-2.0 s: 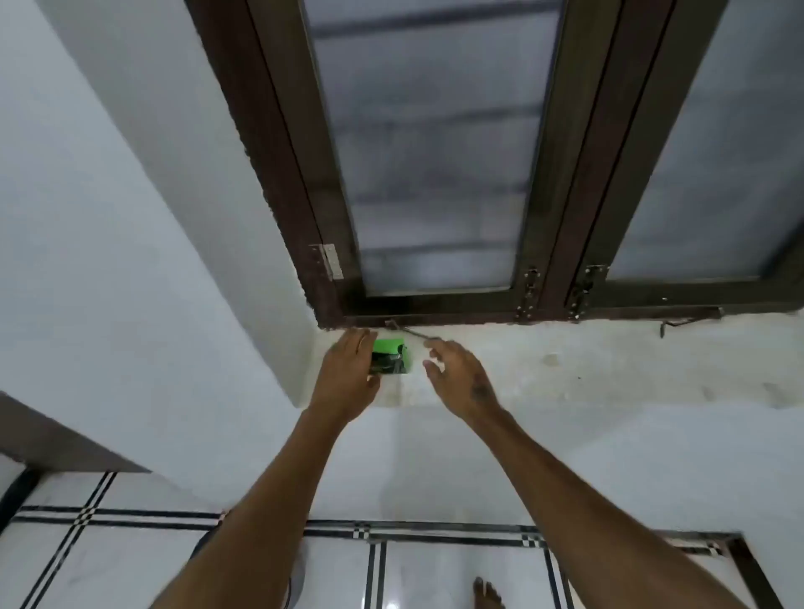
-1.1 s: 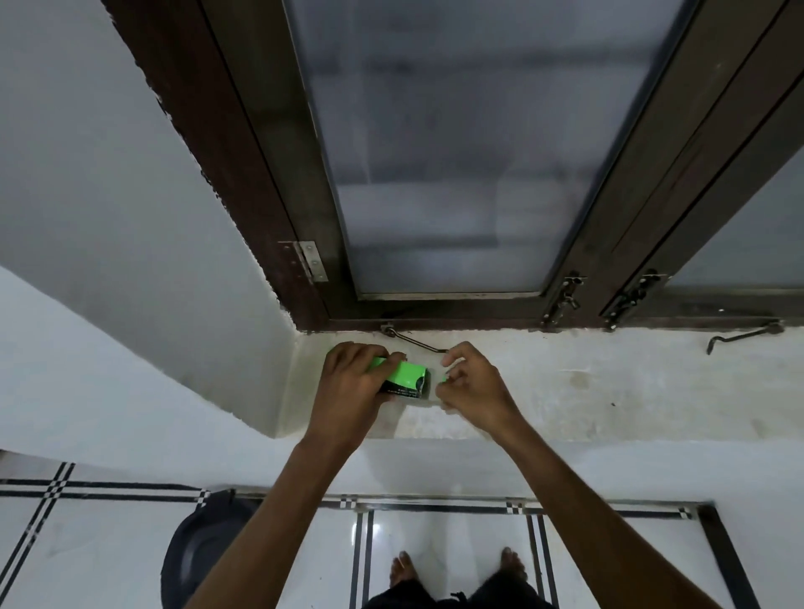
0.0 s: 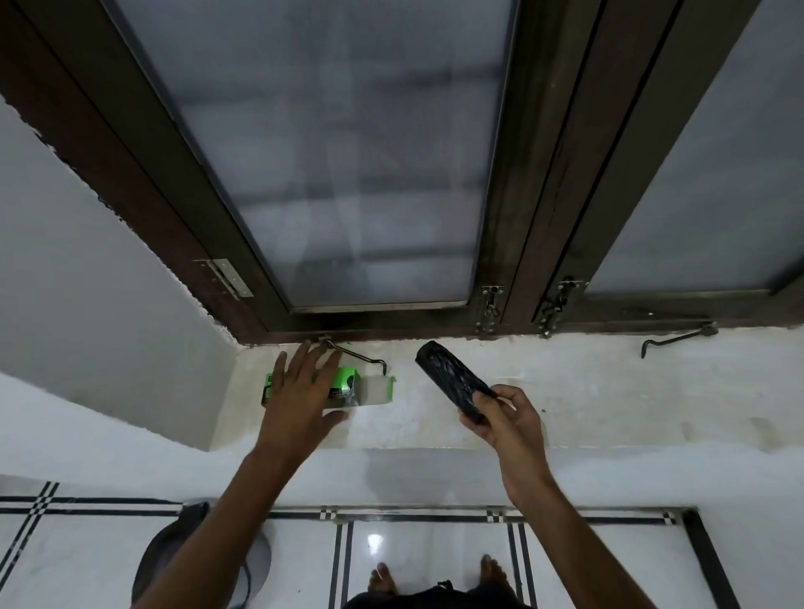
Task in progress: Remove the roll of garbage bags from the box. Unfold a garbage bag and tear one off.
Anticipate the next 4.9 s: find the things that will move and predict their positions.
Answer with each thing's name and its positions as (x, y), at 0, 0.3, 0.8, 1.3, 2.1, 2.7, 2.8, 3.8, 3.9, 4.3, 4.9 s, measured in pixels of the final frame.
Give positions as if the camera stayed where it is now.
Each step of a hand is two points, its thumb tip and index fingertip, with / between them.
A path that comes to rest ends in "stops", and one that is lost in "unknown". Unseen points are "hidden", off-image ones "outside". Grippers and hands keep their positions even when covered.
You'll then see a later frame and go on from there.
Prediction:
roll of black garbage bags: (455, 380) (442, 386) (465, 401) (471, 397) (513, 404) (505, 392) (505, 390) (473, 351) (479, 352) (477, 355) (489, 363)
single black garbage bag: hidden hidden (527, 372) (632, 376) (650, 399) (648, 395) (655, 399) (691, 385) (693, 387) (697, 396) (634, 399)
left hand: (341, 418)/(333, 360) (451, 375)/(458, 382) (488, 367)/(495, 375) (501, 375)/(496, 379) (533, 380)/(530, 382) (536, 372)/(531, 374) (535, 372)/(532, 369) (491, 325)/(490, 323) (495, 327)/(494, 326) (490, 325)/(484, 331) (495, 334)/(500, 343)
right hand: (475, 397)/(482, 396) (476, 401)/(471, 401) (578, 370)/(563, 365) (794, 365)/(780, 350) (589, 371)/(605, 380) (607, 367)/(605, 339) (566, 374)/(563, 341) (581, 349)/(608, 375) (575, 350)/(618, 384) (584, 382)/(583, 393) (604, 314)/(611, 342)

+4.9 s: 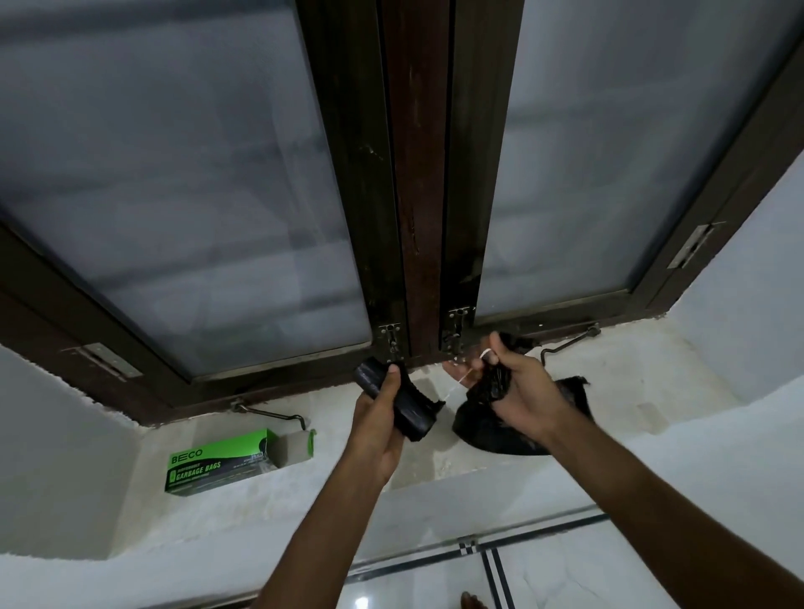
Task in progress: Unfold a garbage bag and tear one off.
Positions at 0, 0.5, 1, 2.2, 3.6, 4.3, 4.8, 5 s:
green and black garbage bag box: (221, 462) (221, 462) (221, 462) (236, 457) (269, 448) (267, 458) (240, 456) (228, 455)
roll of black garbage bags: (396, 399) (341, 390) (393, 412) (303, 431) hidden hidden hidden hidden
left hand: (396, 370)/(406, 377) (356, 364)/(353, 369) (387, 385)/(391, 386) (248, 481)/(242, 437) (290, 469)/(276, 423) (284, 485)/(275, 438) (244, 493)/(243, 443) (259, 478)/(251, 423)
right hand: (486, 335)/(492, 362) (502, 336)/(512, 347) (507, 362)/(518, 331) (320, 438)/(303, 415) (316, 427)/(316, 410) (307, 449)/(308, 429) (308, 443)/(291, 423) (348, 428)/(327, 421)

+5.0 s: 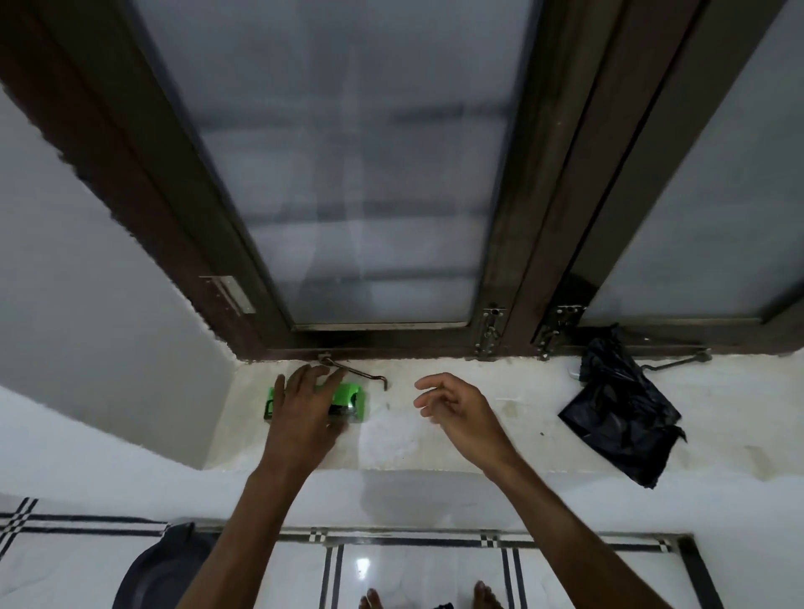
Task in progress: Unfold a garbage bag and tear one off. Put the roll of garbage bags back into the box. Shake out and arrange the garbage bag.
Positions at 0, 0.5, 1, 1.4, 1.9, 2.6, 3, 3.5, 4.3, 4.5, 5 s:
single black garbage bag: (623, 413) (646, 414) (668, 444) (653, 453) outside outside hidden hidden hidden hidden hidden
left hand: (341, 430)/(341, 377) (591, 446)/(603, 443) (610, 429)/(627, 422) (571, 398)/(581, 402) (453, 607)/outside outside outside unknown
right hand: (438, 402)/(419, 391) (625, 485)/(633, 445) (669, 428)/(656, 434) (632, 446)/(627, 410) (568, 586)/outside outside outside unknown

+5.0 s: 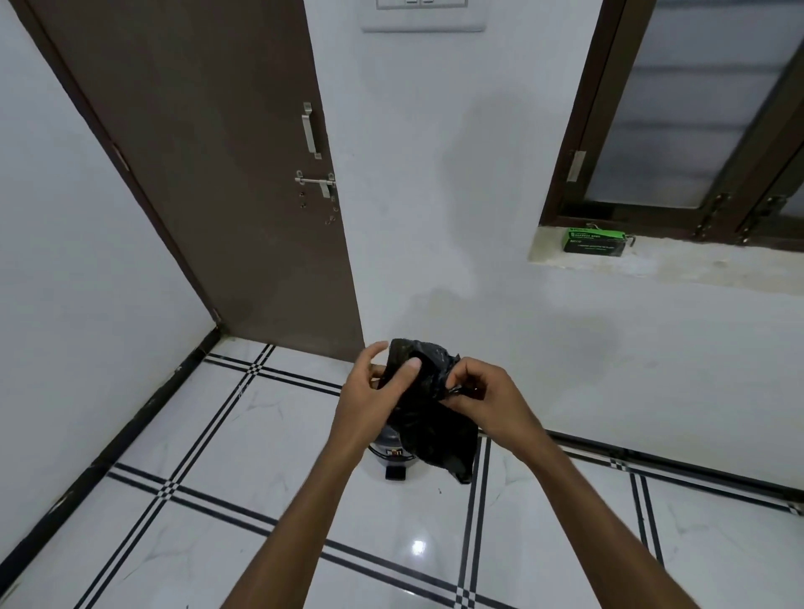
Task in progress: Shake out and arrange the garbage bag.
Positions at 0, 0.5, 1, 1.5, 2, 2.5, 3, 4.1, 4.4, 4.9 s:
single black garbage bag: (431, 408) (428, 393) (449, 403) (446, 404) (448, 416) (454, 415) (452, 433) (467, 431) (460, 428) (443, 417)
left hand: (408, 358)/(401, 352) (399, 375)/(395, 354) (409, 367)/(404, 399) (394, 374)/(385, 361) (399, 380)/(407, 366) (399, 404)/(410, 403) (386, 405)/(392, 403) (357, 420)/(366, 417) (365, 412)/(383, 403) (370, 388)/(381, 398)
right hand: (444, 400)/(449, 393) (465, 382)/(466, 371) (464, 376)/(489, 380) (503, 388)/(493, 355) (501, 395)/(483, 357) (519, 383)/(510, 354) (533, 412)/(503, 382) (577, 401)/(566, 386) (587, 406)/(572, 384) (520, 410)/(506, 386)

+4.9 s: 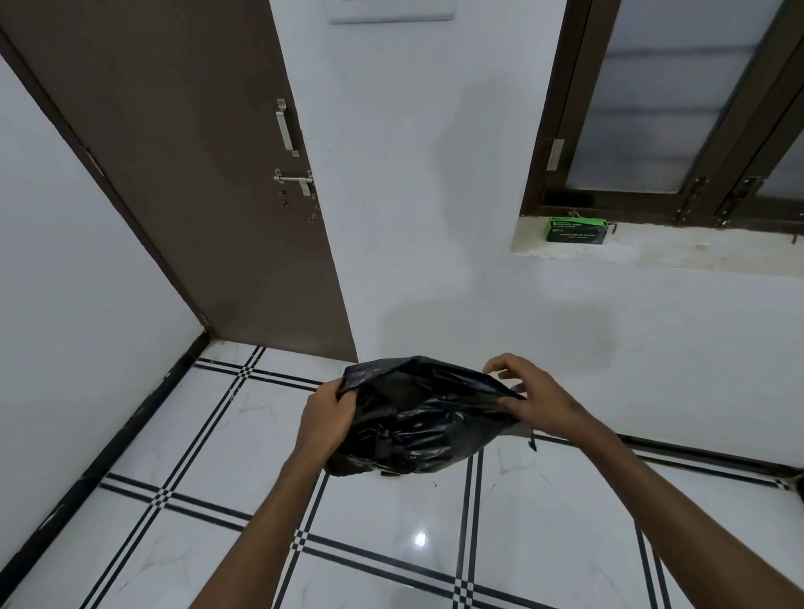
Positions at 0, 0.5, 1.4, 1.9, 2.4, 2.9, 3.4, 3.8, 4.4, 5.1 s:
single black garbage bag: (425, 414) (414, 407) (427, 408) (431, 413) (434, 423) (419, 434) (420, 425) (440, 432) (442, 415) (440, 417)
left hand: (350, 388)/(361, 398) (408, 384)/(414, 396) (419, 401)/(428, 408) (333, 422)/(344, 416) (343, 451)/(358, 417) (311, 431)/(322, 415) (358, 392)/(372, 393) (386, 420)/(404, 431) (366, 403)/(390, 386) (351, 411)/(360, 389)
right hand: (501, 403)/(486, 380) (442, 417)/(412, 411) (450, 387)/(440, 359) (538, 378)/(524, 359) (519, 414)/(504, 412) (499, 421)/(500, 409) (494, 380)/(488, 421) (449, 382)/(446, 387) (496, 354)/(509, 348) (538, 404)/(519, 381)

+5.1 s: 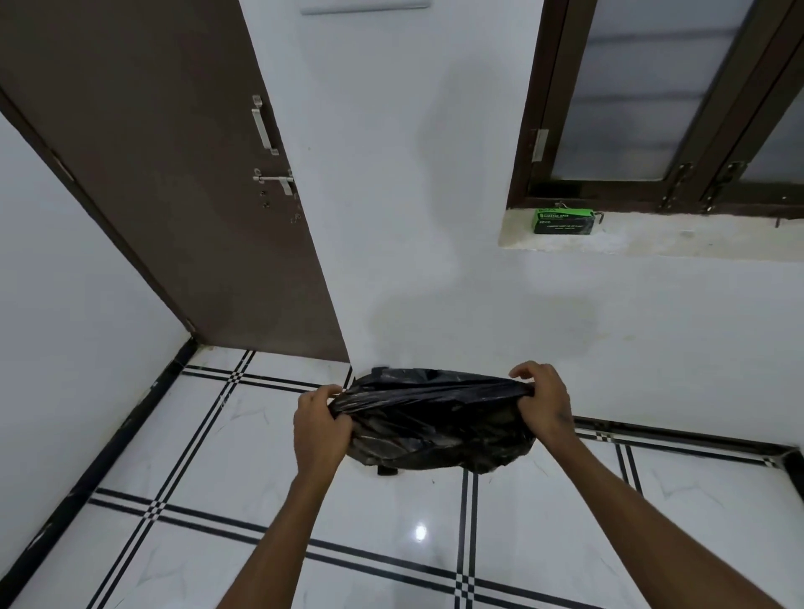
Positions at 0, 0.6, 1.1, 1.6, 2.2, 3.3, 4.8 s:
single black garbage bag: (433, 419) (423, 434) (426, 424) (421, 426) (435, 458) (437, 468) (323, 367)
left hand: (341, 419)/(350, 395) (352, 380)/(385, 392) (350, 410)/(343, 422) (342, 378)/(385, 390) (383, 394)/(412, 408) (372, 472)/(360, 464) (259, 420)/(256, 434)
right hand: (532, 401)/(511, 379) (476, 409)/(454, 416) (511, 391)/(509, 396) (483, 405)/(473, 384) (458, 413)/(453, 415) (511, 442)/(510, 432) (395, 384)/(392, 376)

